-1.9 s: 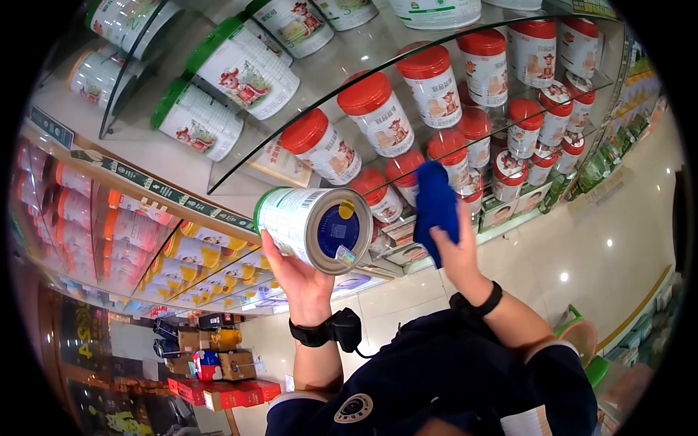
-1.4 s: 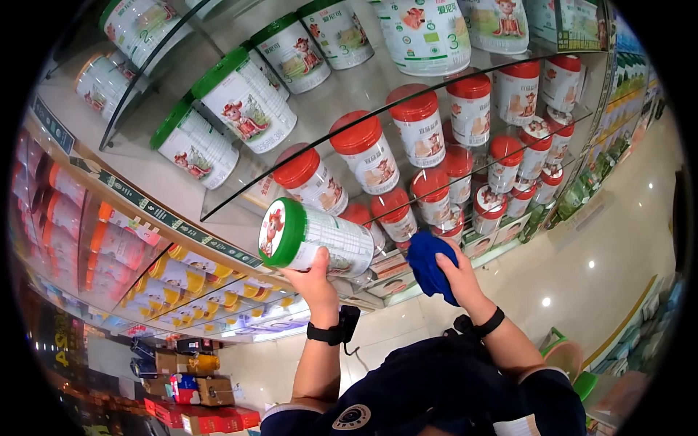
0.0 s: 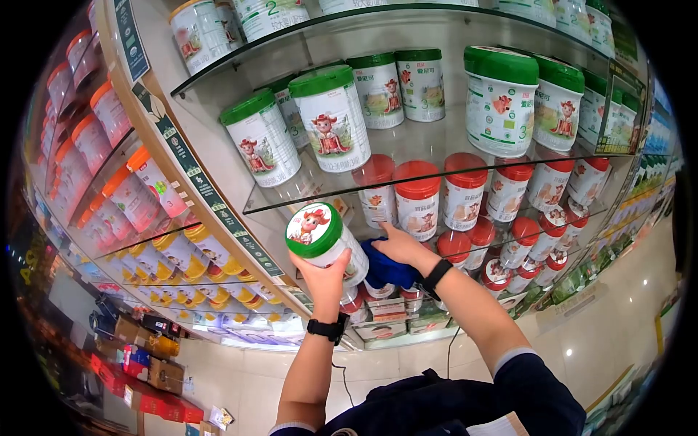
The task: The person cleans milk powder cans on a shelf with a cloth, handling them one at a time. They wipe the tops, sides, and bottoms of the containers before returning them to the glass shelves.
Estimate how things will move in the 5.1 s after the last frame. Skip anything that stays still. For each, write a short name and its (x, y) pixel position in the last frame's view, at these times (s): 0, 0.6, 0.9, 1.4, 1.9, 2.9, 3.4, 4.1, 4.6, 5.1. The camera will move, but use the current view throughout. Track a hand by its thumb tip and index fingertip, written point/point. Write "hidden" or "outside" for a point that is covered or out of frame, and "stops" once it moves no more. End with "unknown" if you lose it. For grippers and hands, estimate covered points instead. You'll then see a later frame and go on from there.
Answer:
blue cleaning cloth: (386, 267) (455, 307) (461, 308) (449, 308) (450, 318) (446, 282) (439, 297) (420, 337) (433, 340) (433, 348)
milk powder can with cow sticker on green lid: (326, 246) (347, 228) stops
white milk powder can with green lid: (330, 119) (330, 119) (330, 119) (330, 119) (331, 117) (418, 299) (380, 285) (358, 287) (277, 273) (271, 284)
left hand: (348, 252)/(297, 237) (367, 230)/(328, 214) (365, 232)/(322, 213) (330, 153)/(296, 144) (355, 99)/(280, 91) (432, 329)/(410, 271) (394, 302)/(360, 261) (314, 275)/(343, 254) (243, 281)/(275, 253) (235, 296)/(267, 268)
right hand: (374, 242)/(381, 222) (466, 281)/(457, 278) (475, 284)/(466, 280) (462, 284)/(450, 282) (464, 295)/(453, 291) (444, 300)/(448, 265) (439, 325)/(429, 311) (411, 324)/(410, 312) (436, 334)/(434, 324) (436, 343)/(434, 329)

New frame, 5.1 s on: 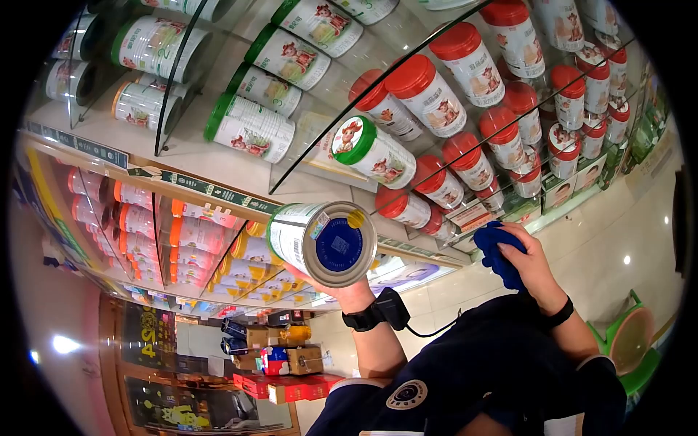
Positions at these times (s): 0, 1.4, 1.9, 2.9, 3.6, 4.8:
blue cleaning cloth: (499, 253) (513, 249) (522, 248) (492, 247) (464, 237) (331, 35)
white milk powder can with green lid: (322, 241) (341, 215) (341, 215) (338, 212) (341, 218) (333, 256)
left hand: (288, 267)/(304, 230) (304, 244)/(314, 209) (305, 243)/(319, 205) (300, 238)/(316, 199) (301, 244)/(312, 206) (314, 292)/(313, 260)
right hand: (501, 246)/(495, 230) (517, 238)/(506, 224) (527, 238)/(516, 224) (498, 230)/(485, 220) (472, 221)/(463, 199) (333, 31)/(306, 16)

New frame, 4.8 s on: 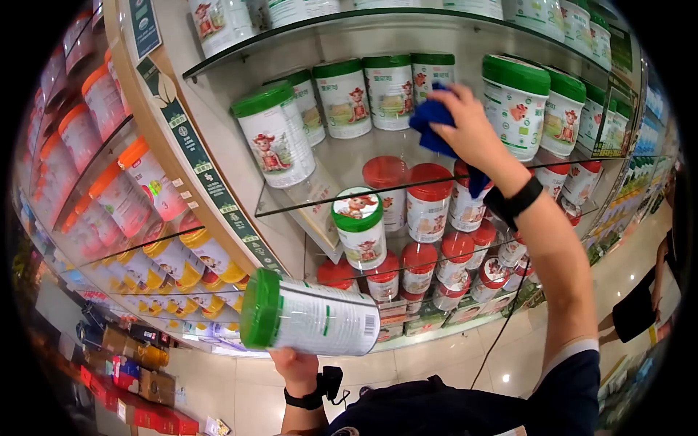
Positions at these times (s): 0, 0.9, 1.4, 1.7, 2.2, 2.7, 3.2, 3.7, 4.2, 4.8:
blue cleaning cloth: (435, 124) (329, 173) (446, 158) (529, 192) (517, 230) (508, 244) (498, 254) (471, 257) (455, 271) (468, 286)
white milk powder can with green lid: (311, 315) (323, 312) (383, 278) (415, 244) (411, 228) (406, 221) (410, 213) (412, 221) stops
left hand: (283, 348)/(276, 310) (310, 332)/(308, 296) (391, 299)/(370, 260) (439, 255)/(395, 221) (441, 236)/(393, 212) (440, 221)/(389, 208) (437, 226)/(394, 209) (317, 160)/(254, 152) (301, 120)/(224, 123) (307, 104)/(260, 108)
right hand: (439, 122)/(432, 94) (360, 200)/(331, 185) (482, 182)/(459, 166) (538, 214)/(545, 182) (540, 222)/(522, 212) (529, 234)/(514, 222) (520, 243)/(505, 230) (492, 241)/(469, 237) (474, 259)/(452, 253) (483, 281)/(463, 270)

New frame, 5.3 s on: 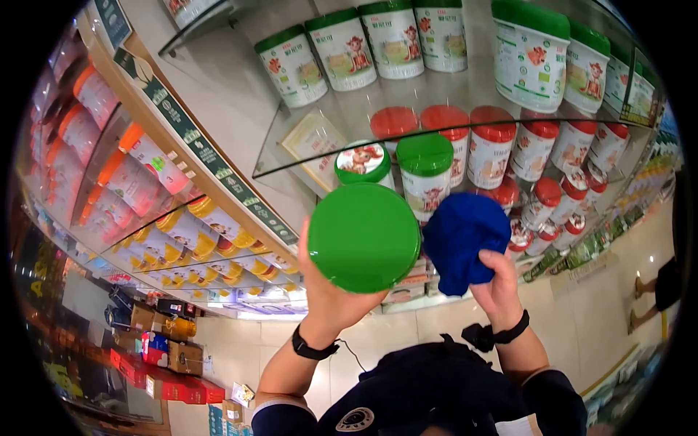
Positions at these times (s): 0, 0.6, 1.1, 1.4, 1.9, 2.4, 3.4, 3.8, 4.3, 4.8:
blue cleaning cloth: (466, 239) (314, 285) (396, 308) (391, 316) (375, 313) (356, 313) (291, 319) (346, 67) (288, 109) (265, 148)
white milk powder can with green lid: (363, 238) (327, 300) (275, 275) (252, 273) (244, 276) (239, 279) (230, 284) (229, 281) (247, 292) (250, 304)
left hand: (391, 279)/(343, 212) (355, 319)/(344, 276) (237, 274)/(258, 250) (205, 270)/(232, 245) (195, 278)/(229, 249) unknown
right hand: (485, 253)/(474, 215) (331, 306)/(314, 265) (403, 323)/(418, 279) (402, 333)/(414, 286) (387, 334)/(393, 279) (367, 334)/(374, 282) (305, 340)/(280, 338) (361, 55)/(337, 28) (278, 137)/(293, 120) (295, 173)/(279, 164)

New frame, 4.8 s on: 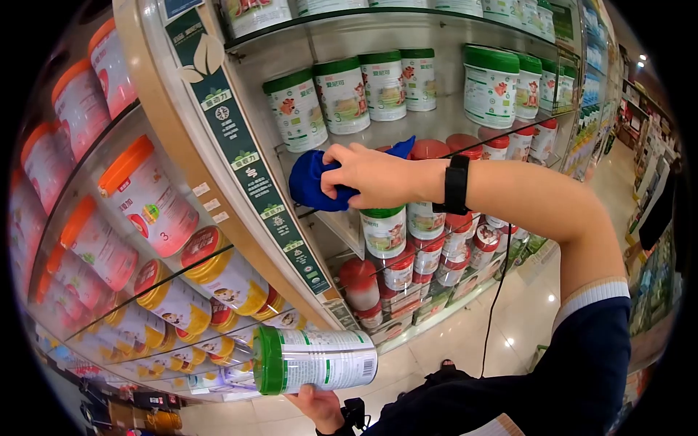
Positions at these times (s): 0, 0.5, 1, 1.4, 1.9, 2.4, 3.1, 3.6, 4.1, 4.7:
blue cleaning cloth: (318, 181) (425, 144) (521, 248) (545, 244) (550, 232) (535, 227) (538, 238) (536, 244) (534, 247) (542, 244)
white milk powder can with green lid: (315, 360) (334, 360) (449, 274) (482, 200) (467, 182) stops
left hand: (303, 386)/(275, 358) (333, 387)/(298, 359) (476, 288)/(418, 255) (508, 204)/(470, 181) (493, 184)/(459, 168) (488, 182)/(452, 171) (488, 187)/(462, 174) (509, 170)/(495, 149) (469, 60)/(442, 38) (435, 50)/(402, 35)
right hand: (354, 202)/(339, 195) (455, 164)/(442, 154) (536, 232)/(529, 223) (558, 236)/(552, 227) (562, 227)/(556, 219) (546, 221)/(540, 214) (549, 231)/(542, 224) (548, 238)/(540, 231) (546, 236)/(530, 231) (554, 238)/(544, 234)

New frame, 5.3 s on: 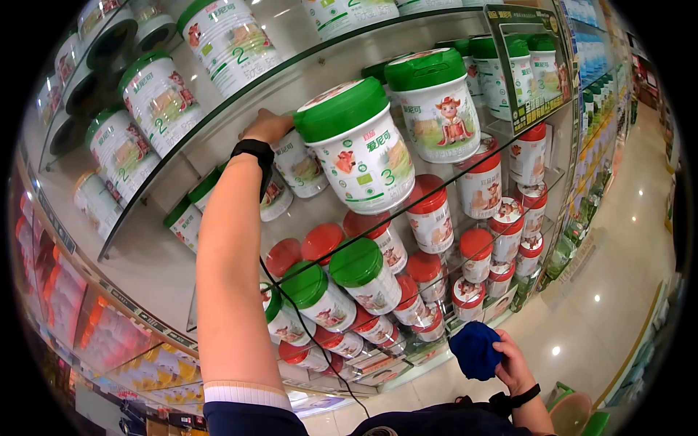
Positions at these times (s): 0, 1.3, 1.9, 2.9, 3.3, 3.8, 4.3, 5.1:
blue cleaning cloth: (477, 350) (292, 413) outside outside outside outside outside outside
white milk powder can with green lid: (298, 160) (224, 340) (200, 424) (210, 422) (215, 425) (221, 433) (231, 431) outside
left hand: (296, 118)/(263, 116) (144, 334)/(163, 309) (163, 424)/(176, 403) (178, 421)/(192, 406) (180, 427)/(189, 413) outside/(196, 422) outside/(198, 427) outside/(206, 422)
right hand: (496, 344)/(490, 334) (282, 398)/(286, 328) outside/(199, 404) outside/(202, 410) outside/(201, 417) outside/(203, 425) unknown

